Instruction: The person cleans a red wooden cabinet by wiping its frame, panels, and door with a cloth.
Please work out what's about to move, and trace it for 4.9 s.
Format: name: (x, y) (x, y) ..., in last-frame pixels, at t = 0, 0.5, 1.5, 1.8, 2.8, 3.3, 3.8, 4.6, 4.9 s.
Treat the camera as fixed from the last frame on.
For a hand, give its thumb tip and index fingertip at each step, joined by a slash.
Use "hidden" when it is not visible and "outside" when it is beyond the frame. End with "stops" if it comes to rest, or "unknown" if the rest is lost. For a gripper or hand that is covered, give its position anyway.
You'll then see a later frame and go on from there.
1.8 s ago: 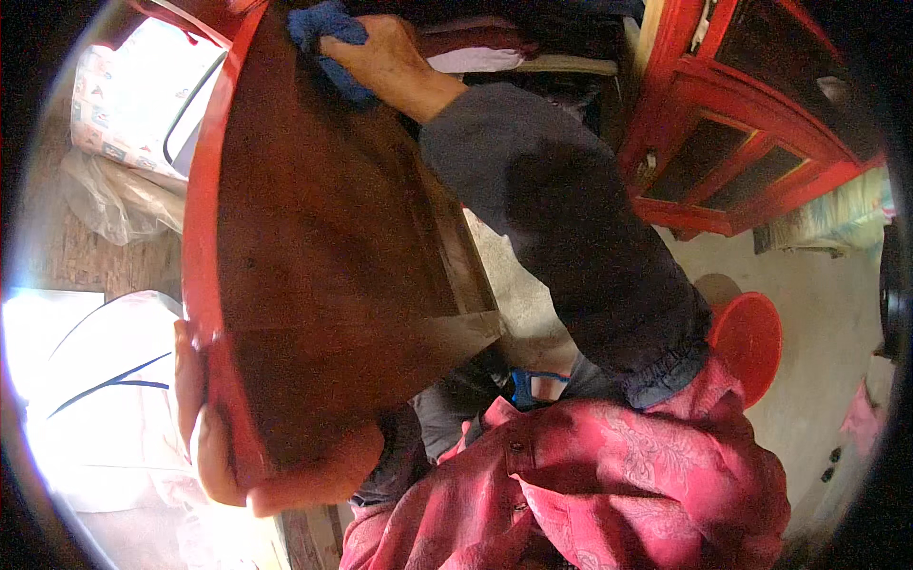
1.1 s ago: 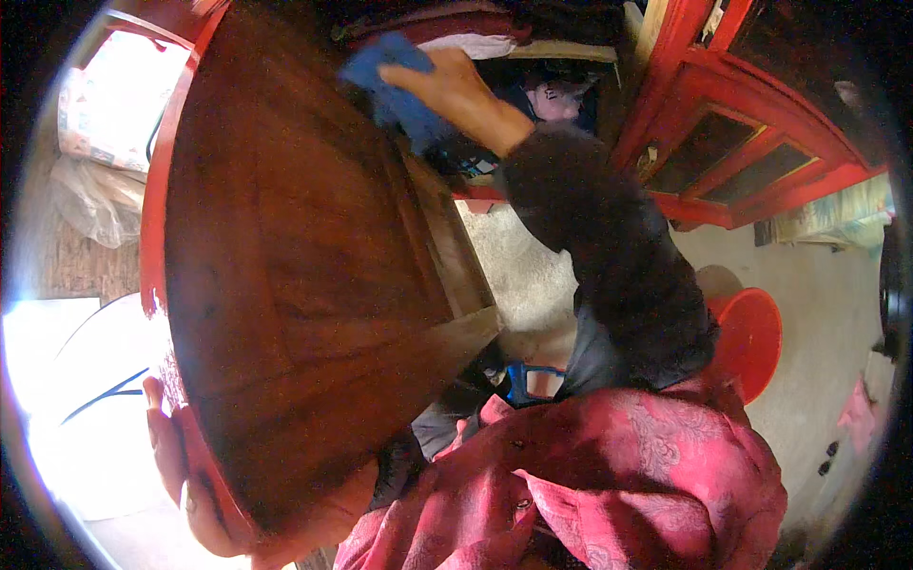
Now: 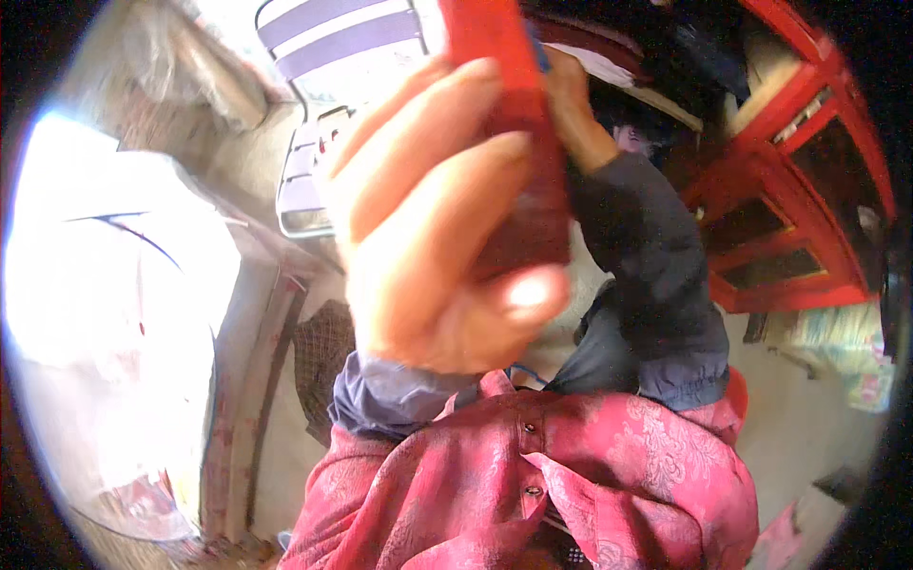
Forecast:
blue cleaning cloth: (536, 51) (550, 64) (606, 123) (603, 136) (619, 275) (533, 270) (531, 305) (535, 268) (521, 297)
red wooden cabinet door: (514, 135) (421, 169) (431, 192) (432, 204) (444, 238) (416, 246) (430, 270) (422, 257) (432, 266)
left hand: (572, 337)/(505, 126) (547, 219)/(455, 168) (507, 176)/(425, 115) (492, 157)/(413, 89) (503, 194)/(433, 119) (440, 197)/(391, 126) (470, 203)/(413, 119) (444, 208)/(396, 120) (440, 199)/(395, 116)
right hand: (506, 55)/(511, 58) (505, 153)/(519, 148) (604, 108)/(581, 105) (588, 161)/(598, 116) (588, 310)/(606, 284) (512, 304)/(525, 282) (518, 317)/(531, 294) (509, 298)/(525, 270) (516, 307)/(527, 285)

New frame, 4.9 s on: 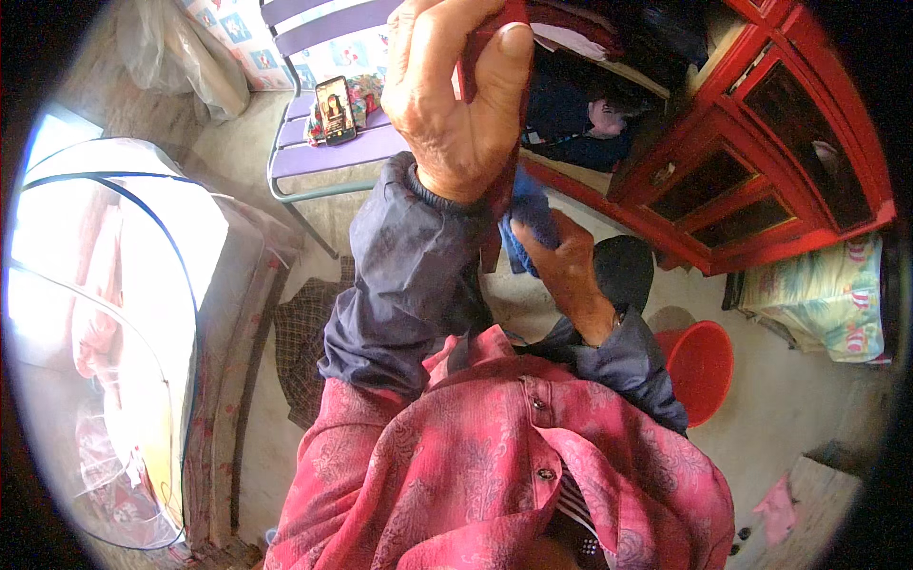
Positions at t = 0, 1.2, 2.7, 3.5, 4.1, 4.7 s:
blue cleaning cloth: (525, 221) (529, 219) (530, 180) (501, 59) (499, 145) (592, 7)
red wooden cabinet door: (492, 93) (502, 79) (500, 72) (546, 53) (543, 72) (546, 128)
left hand: (516, 30)/outside (558, 51)/outside (519, 38)/outside (459, 37)/outside (442, 23)/outside (476, 29)/outside
right hand: (521, 229)/(530, 212) (519, 218)/(530, 213) (527, 187)/(528, 173) (492, 63)/(499, 57) (498, 173)/(503, 154) (575, 23)/(567, 8)

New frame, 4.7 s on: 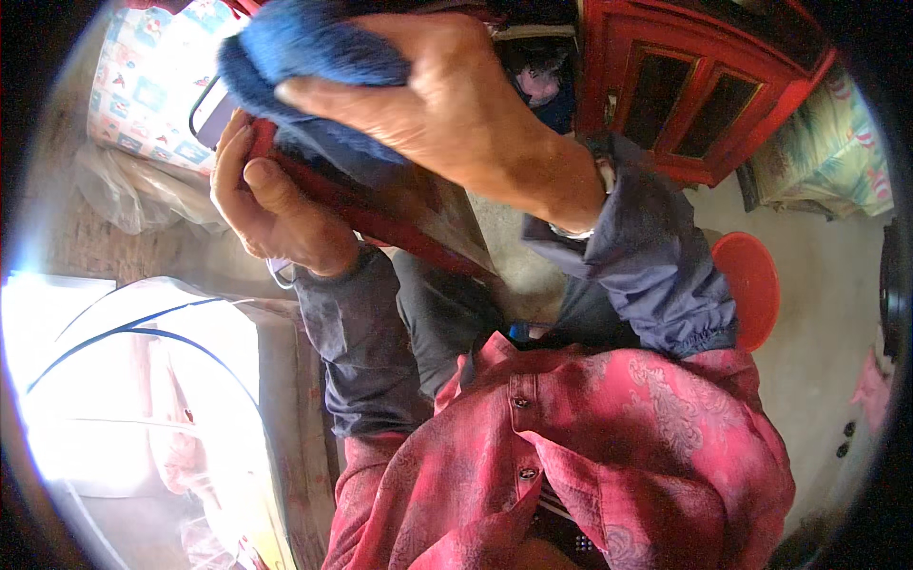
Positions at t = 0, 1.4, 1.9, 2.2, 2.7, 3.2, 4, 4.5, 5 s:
blue cleaning cloth: (311, 68) (232, 77) (267, 25) (270, 13) (225, 97) (239, 139) hidden hidden hidden
red wooden cabinet door: (371, 178) (334, 131) (306, 120) (314, 127) (319, 142) (341, 140) (316, 136) (315, 135) (324, 125)
left hand: (245, 171)/(242, 128) (398, 171)/(309, 157) (410, 166)/(309, 152) (414, 158)/(310, 143) (404, 154)/(305, 146) (398, 153)/(300, 145) (413, 164)/(302, 150) (423, 170)/(323, 140) (418, 152)/(315, 140)
right hand: (291, 109)/(307, 79) (246, 96)/(235, 78) (256, 16)/outside (263, 10)/outside (226, 90)/(224, 67) (273, 134)/(220, 116) (234, 40)/(250, 32) (265, 3)/outside (229, 38)/(260, 30)

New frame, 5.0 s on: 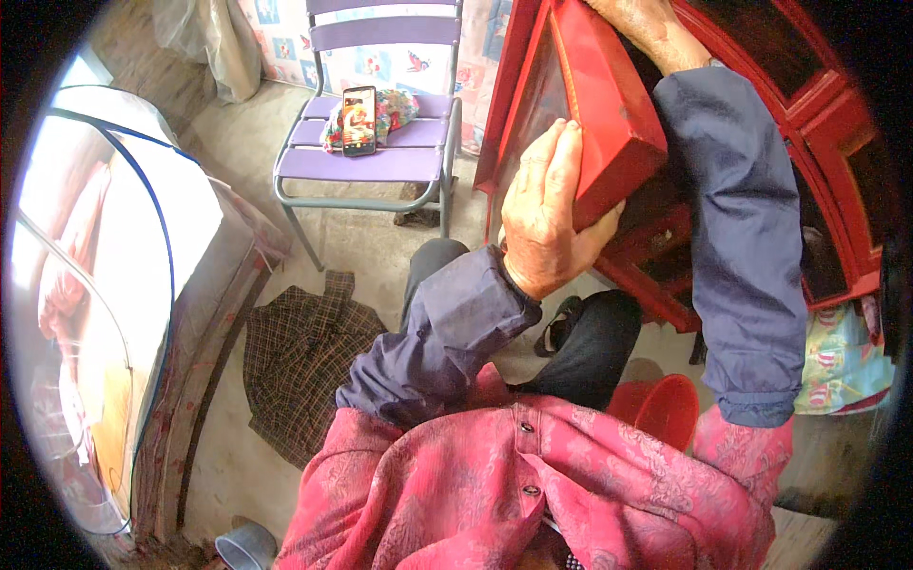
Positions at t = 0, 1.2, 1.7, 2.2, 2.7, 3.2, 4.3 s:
blue cleaning cloth: hidden (583, 232) (718, 189) (636, 235) (636, 299) (568, 294) (572, 324)
red wooden cabinet door: (568, 114) (562, 111) (563, 135) (593, 139) (601, 157) (588, 172) (588, 172)
left hand: (608, 200)/(574, 125) (585, 196)/(564, 130) (570, 248)/(551, 198) (601, 251)/(586, 223) (592, 293)/(582, 237) (566, 320)/(575, 281) (539, 346)/(549, 321)
right hand: outside (608, 272)/(598, 232) (714, 224)/(762, 183) (634, 270)/(658, 238) (660, 300)/(638, 279) (577, 323)/(583, 291) (582, 345)/(584, 311)

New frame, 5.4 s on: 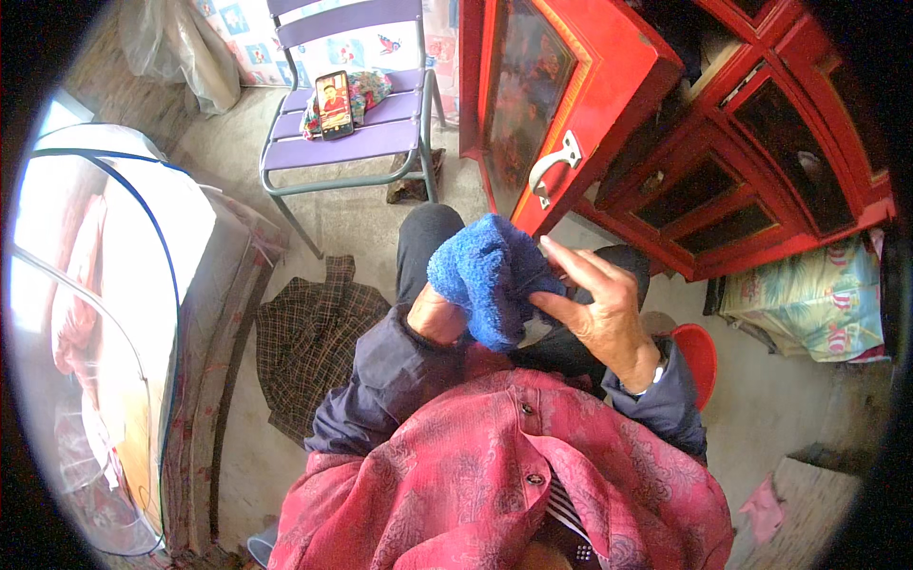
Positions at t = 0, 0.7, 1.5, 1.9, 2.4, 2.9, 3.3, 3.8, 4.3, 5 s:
blue cleaning cloth: (491, 276) (523, 278) (504, 276) (519, 274) (491, 276) (523, 261) (521, 263) (516, 268) (536, 277) (512, 261)
left hand: (495, 248)/(524, 249) (521, 298)/(534, 238) (508, 282)/(521, 248) (461, 265)/(494, 265) (483, 276)/(498, 239) (523, 281)/(538, 250) (506, 275)/(511, 251) (453, 242)/(469, 227) (474, 265)/(451, 185) (429, 250)/(435, 213)
right hand: (535, 298)/(545, 237) (546, 293)/(546, 245) (571, 277)/(570, 252) (567, 273)/(560, 249) (570, 272)/(577, 242) (541, 288)/(533, 291) (555, 286)/(561, 296) (591, 285)/(601, 308) (626, 290)/(643, 322) (593, 277)/(596, 302)

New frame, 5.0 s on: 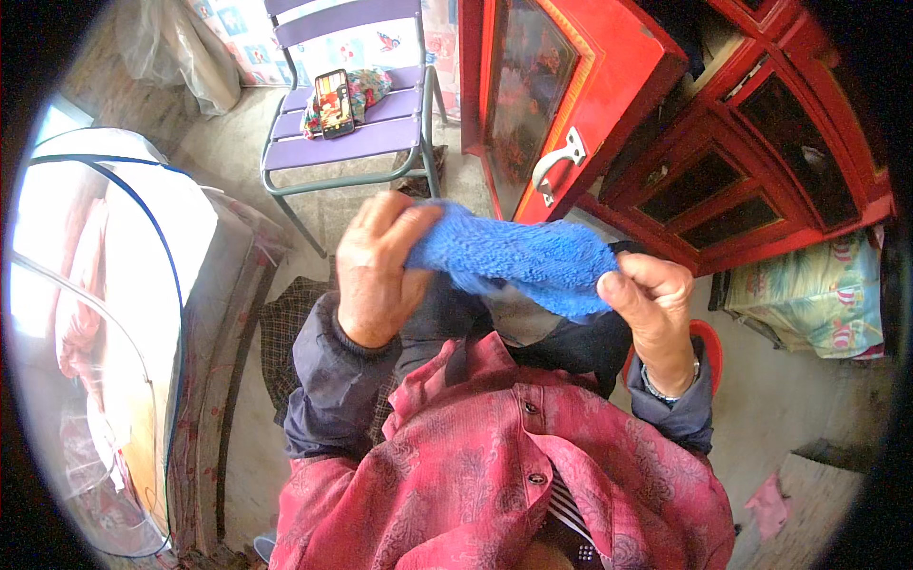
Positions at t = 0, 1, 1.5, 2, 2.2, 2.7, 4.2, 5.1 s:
blue cleaning cloth: (516, 261) (570, 100) (597, 56) outside (589, 16) outside outside outside
red wooden cabinet door: (548, 100) (548, 38) (558, 41) (577, 55) (566, 43) (568, 60) (575, 84) (563, 74)
left hand: (432, 250)/(437, 212) (621, 156)/(582, 81) (641, 98)/(622, 39) outside (631, 72)/(610, 9) outside outside outside
right hand: (599, 277)/(602, 301) (645, 26)/outside (730, 67)/(683, 33) (722, 89)/(665, 36) (727, 89)/(671, 36) (708, 65)/(663, 32) (729, 58)/(683, 31) (729, 63)/(679, 28)

